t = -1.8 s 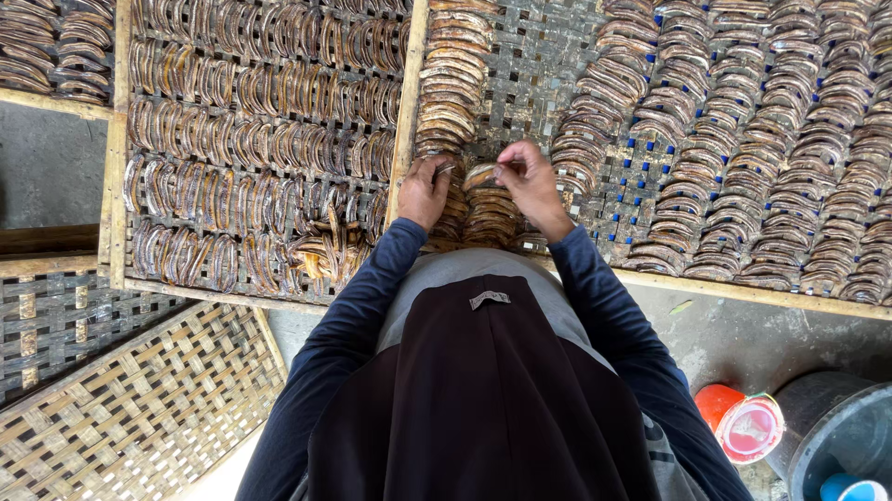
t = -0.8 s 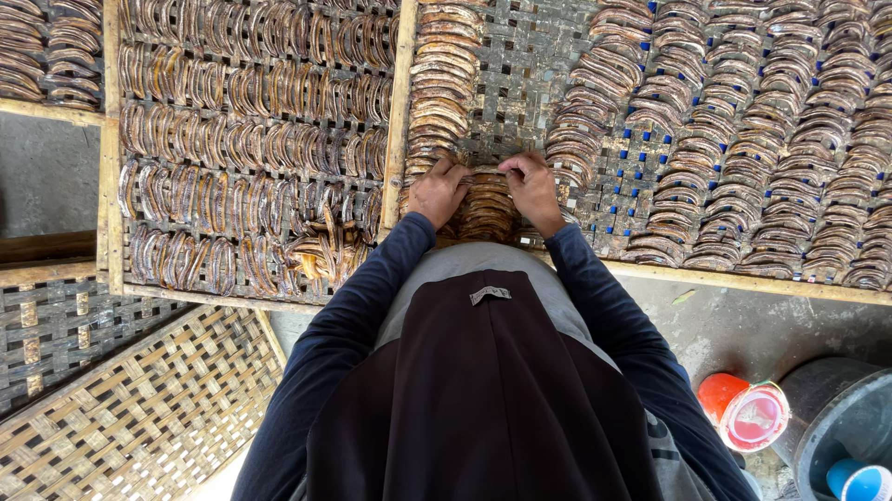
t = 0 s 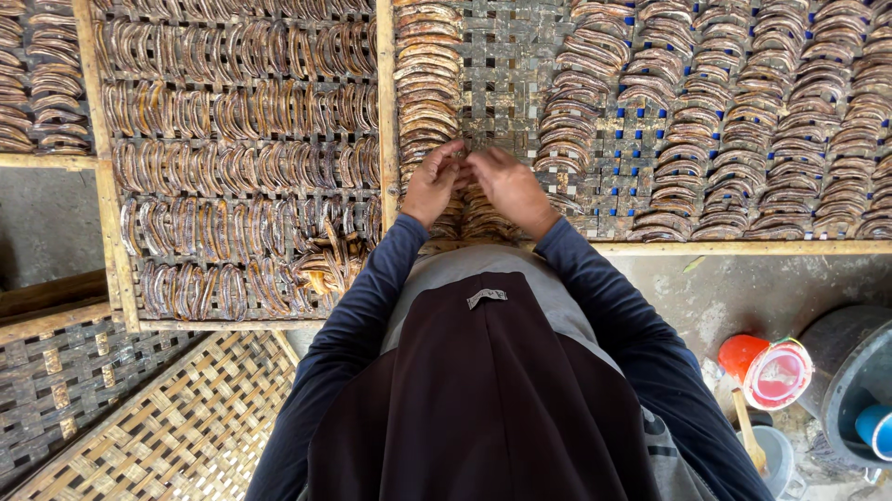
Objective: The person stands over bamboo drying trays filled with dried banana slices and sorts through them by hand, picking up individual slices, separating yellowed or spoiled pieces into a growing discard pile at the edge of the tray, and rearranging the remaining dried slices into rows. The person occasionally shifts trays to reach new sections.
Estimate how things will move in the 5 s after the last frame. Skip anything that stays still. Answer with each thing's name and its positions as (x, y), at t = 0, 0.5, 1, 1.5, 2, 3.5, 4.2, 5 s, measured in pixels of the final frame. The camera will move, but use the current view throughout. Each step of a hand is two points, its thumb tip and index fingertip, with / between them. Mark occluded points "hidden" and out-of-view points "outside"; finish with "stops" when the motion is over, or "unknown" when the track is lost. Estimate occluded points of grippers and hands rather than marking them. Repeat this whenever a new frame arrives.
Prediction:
bunch of dried banana slices: hidden hidden hidden hidden (523, 212) (456, 133) (448, 124) (459, 136)
left hand: (456, 168)/(463, 142) (456, 164)/(453, 155) (448, 165)/(448, 155) (481, 191)/(480, 184) (484, 201)/(484, 193) (448, 140)/(441, 123) (449, 130)/(439, 119) (447, 140)/(443, 124)
right hand: (474, 171)/(470, 159) (478, 159)/(475, 154) (536, 193)/(533, 177) (514, 238)/(516, 209) (519, 237)/(514, 228) (476, 150)/(479, 144) (466, 139)/(465, 124) (479, 140)/(476, 134)

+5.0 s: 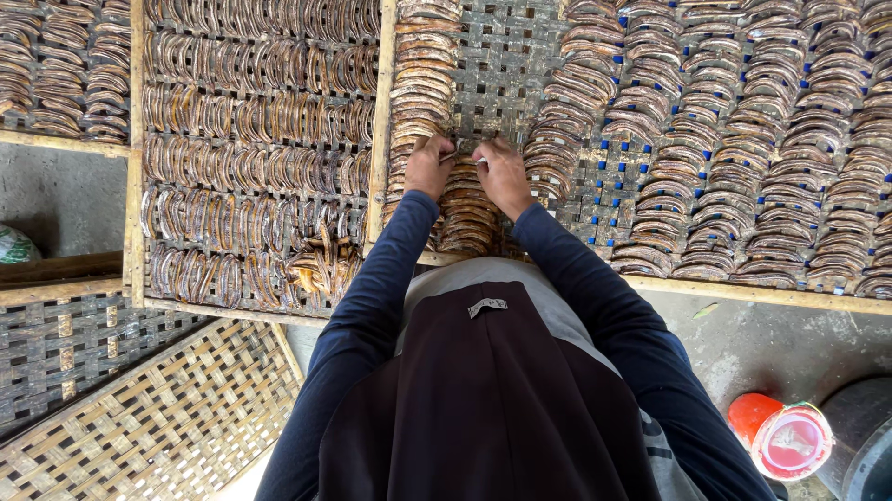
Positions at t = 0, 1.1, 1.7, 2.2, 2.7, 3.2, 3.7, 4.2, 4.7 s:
bunch of dried banana slices: hidden (551, 165) (551, 165) (551, 156) (549, 160) (480, 140) (472, 118) (467, 126) (470, 126)
left hand: (452, 160)/(449, 145) (453, 153)/(450, 144) (456, 172)/(455, 167) (465, 183)/(464, 177) (475, 188)/(475, 182) (467, 134)/(481, 128) (474, 131)/(468, 112) (458, 145)/(459, 127) (451, 139)/(452, 128)
right hand: (482, 163)/(479, 156) (478, 153)/(479, 152) (512, 205)/(518, 158) (520, 192)/(515, 171) (541, 174)/(536, 171) (505, 163)/(504, 153) (491, 135)/(494, 119) (477, 149)/(479, 136) (489, 146)/(490, 135)

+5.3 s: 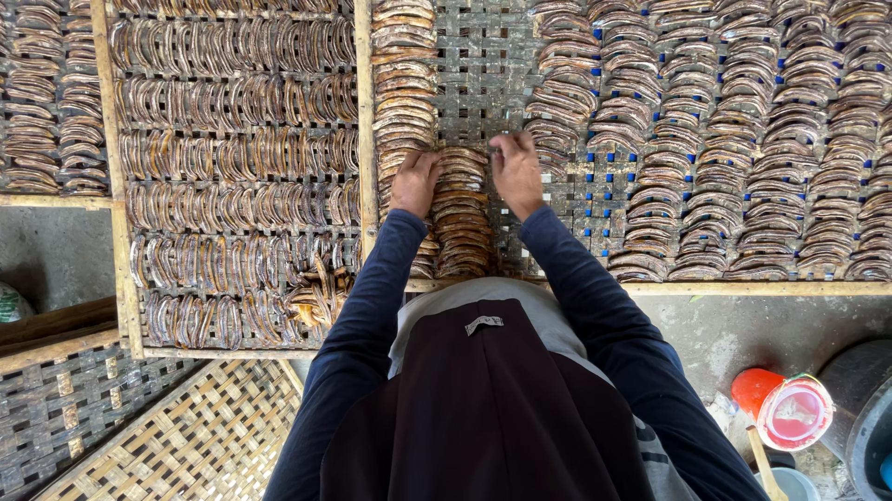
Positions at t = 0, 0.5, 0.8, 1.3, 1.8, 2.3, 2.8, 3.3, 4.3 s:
bunch of dried banana slices: (548, 157) (548, 157) (544, 147) (553, 152) (571, 164) (485, 164) (459, 139) (464, 140) (452, 126)
left hand: (439, 167)/(436, 157) (444, 179)/(441, 173) (452, 187)/(449, 181) (452, 197)/(449, 191) (508, 189)/(500, 168) (457, 157)/(451, 142) (444, 140)/(438, 129) (439, 145)/(444, 133) (438, 132)/(434, 122)
right hand: (496, 149)/(492, 143) (512, 166)/(526, 154) (507, 172)/(522, 151) (540, 147)/(545, 140) (553, 147)/(561, 138) (481, 152)/(486, 139) (468, 138)/(471, 131) (494, 140)/(490, 137) (466, 124)/(466, 118)

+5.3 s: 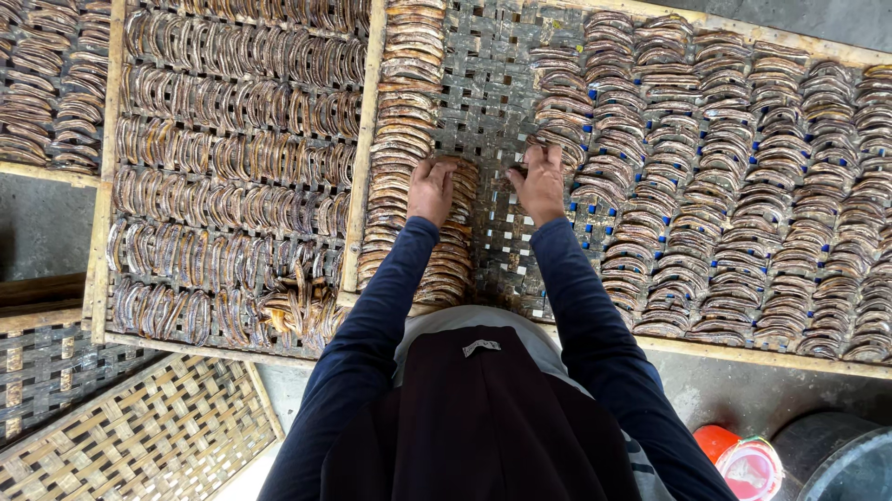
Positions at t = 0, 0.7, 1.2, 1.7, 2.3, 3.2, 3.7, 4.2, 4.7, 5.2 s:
bunch of dried banana slices: (551, 156) (524, 151) (451, 152) (456, 153) (457, 152) (457, 150) (455, 150) (464, 152) stops
bunch of dried banana slices: hidden hidden (555, 140) (555, 140) (555, 140) (555, 140) (555, 140) (555, 140) (555, 140) (560, 115)
left hand: (448, 173)/(451, 166) (433, 175)/(436, 168) (439, 166)/(434, 156) (442, 168)/(439, 159) (444, 171)/(433, 161) (437, 172)/(432, 158) (439, 162)/(433, 149) (438, 164)/(436, 151) (438, 166)/(438, 158) (443, 172)/(443, 163)
right hand: (510, 172)/(528, 156) (524, 153)/(528, 148) (481, 151)/(479, 146) (479, 162)/(479, 158) (481, 178)/(479, 162) (484, 164)/(487, 151) (483, 154)/(482, 146) (519, 145)/(534, 127) (527, 147)/(556, 109) (535, 142)/(552, 130)

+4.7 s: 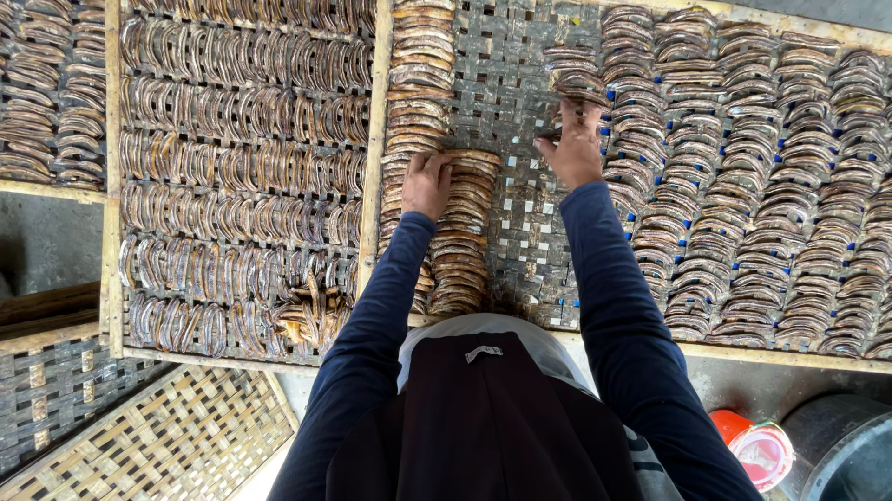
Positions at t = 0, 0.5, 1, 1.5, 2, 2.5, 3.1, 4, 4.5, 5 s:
bunch of dried banana slices: (576, 131) (578, 122) (576, 130) (591, 142) (462, 126) (470, 130) (478, 128) (486, 115) (467, 126) (478, 125)
left hand: (447, 166)/(446, 157) (452, 172)/(452, 163) (455, 173)/(454, 165) (455, 174)/(455, 165) (446, 169)/(447, 162) (458, 155)/(456, 143) (467, 139)/(464, 118) (457, 128)/(464, 116) (437, 134)/(438, 118) (453, 150)/(451, 136)
right hand: (538, 142)/(567, 103) (546, 137)/(564, 125) (553, 148)/(562, 130) (588, 137)/(587, 132) (487, 136)/(491, 124) (494, 145)/(496, 138) (506, 143)/(505, 131) (508, 108)/(509, 102) (486, 119)/(484, 122) (537, 115)/(573, 65)

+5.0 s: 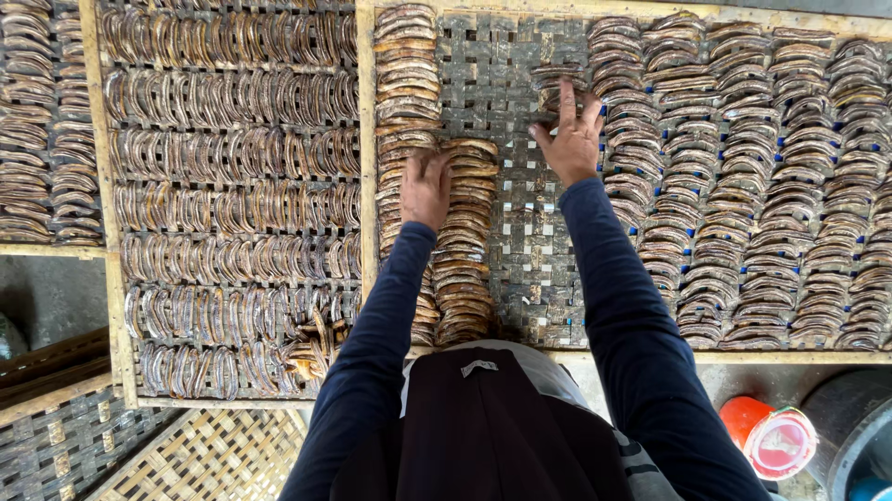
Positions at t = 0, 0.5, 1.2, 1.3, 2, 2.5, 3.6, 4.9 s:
bunch of dried banana slices: (564, 107) (561, 97) (567, 98) (570, 102) (449, 119) (467, 128) (473, 116) (472, 118)
left hand: (447, 168)/(444, 155) (451, 195)/(451, 185) (446, 202)/(447, 190) (445, 203)/(445, 192) (437, 177)/(438, 165) (457, 161)/(459, 142) (450, 146)/(449, 137) (448, 122)/(454, 118)
right hand: (528, 126)/(561, 74) (536, 120)/(548, 98) (555, 109)/(566, 91) (558, 102)/(576, 89) (469, 119)/(471, 114) (493, 129)/(494, 121) (498, 118)/(488, 117) (489, 124)/(488, 120)

